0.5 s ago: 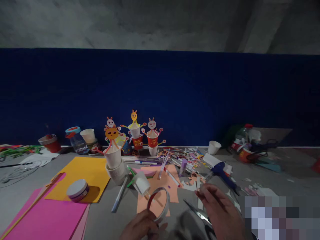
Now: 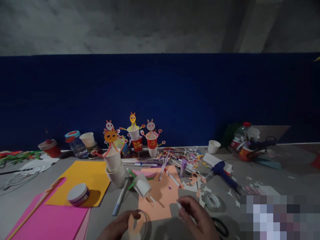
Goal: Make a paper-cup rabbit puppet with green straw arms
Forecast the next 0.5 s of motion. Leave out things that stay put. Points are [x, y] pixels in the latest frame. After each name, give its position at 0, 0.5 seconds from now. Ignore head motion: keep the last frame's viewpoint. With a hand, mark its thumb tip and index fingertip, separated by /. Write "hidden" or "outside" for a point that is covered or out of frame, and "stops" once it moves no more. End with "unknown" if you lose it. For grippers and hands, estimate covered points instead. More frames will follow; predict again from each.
right hand: [181, 209]/[177, 206] [181, 222]/[170, 219]

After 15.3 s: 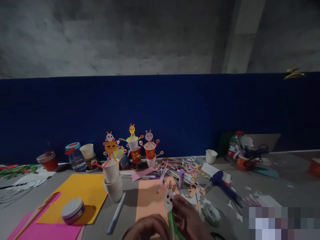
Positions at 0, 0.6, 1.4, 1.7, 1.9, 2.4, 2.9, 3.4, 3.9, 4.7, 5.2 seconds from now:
white paper rabbit face: [170, 199] [163, 198] [173, 193] [173, 190] [173, 191] [172, 191] [170, 192] [169, 196] [170, 202] [164, 201] [162, 199]
white paper cup with green straws: hidden [170, 235] outside outside outside [170, 239] outside outside [161, 233] [164, 229] [164, 229]
right hand: [173, 201]/[174, 205] [170, 198]/[173, 200] [177, 195]/[177, 201] [176, 193]/[176, 199] [176, 194]/[175, 202] [171, 203]/[173, 201] [173, 195]/[172, 204] [174, 192]/[177, 199] [174, 199]/[175, 201] [168, 198]/[171, 202] [167, 195]/[171, 200]

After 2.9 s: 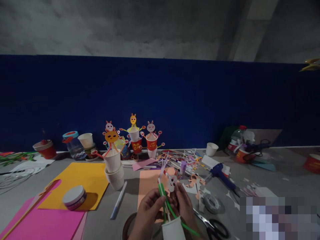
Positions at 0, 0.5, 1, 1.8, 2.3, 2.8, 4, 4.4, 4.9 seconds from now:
white paper rabbit face: [172, 183] [172, 186] [173, 192] [167, 192] [166, 189] [165, 189] [165, 191] [166, 194] [164, 194]
white paper cup with green straws: [173, 229] [167, 230] [164, 221] [168, 218] [168, 218] [169, 220] [168, 217] [168, 222] [167, 221]
left hand: [168, 196]/[168, 196] [168, 198]/[168, 194] [165, 198]/[165, 193] [169, 199]/[169, 192] [170, 200]/[170, 192] [170, 199]/[170, 194] [169, 199]/[169, 200] [169, 201]/[169, 204] unknown
right hand: [175, 185]/[173, 194] [177, 183]/[180, 190] [178, 190]/[178, 192] [172, 189]/[174, 192] [170, 186]/[173, 190] [170, 186]/[173, 190] [167, 187]/[169, 191] [164, 190]/[165, 193] [162, 193]/[163, 193]

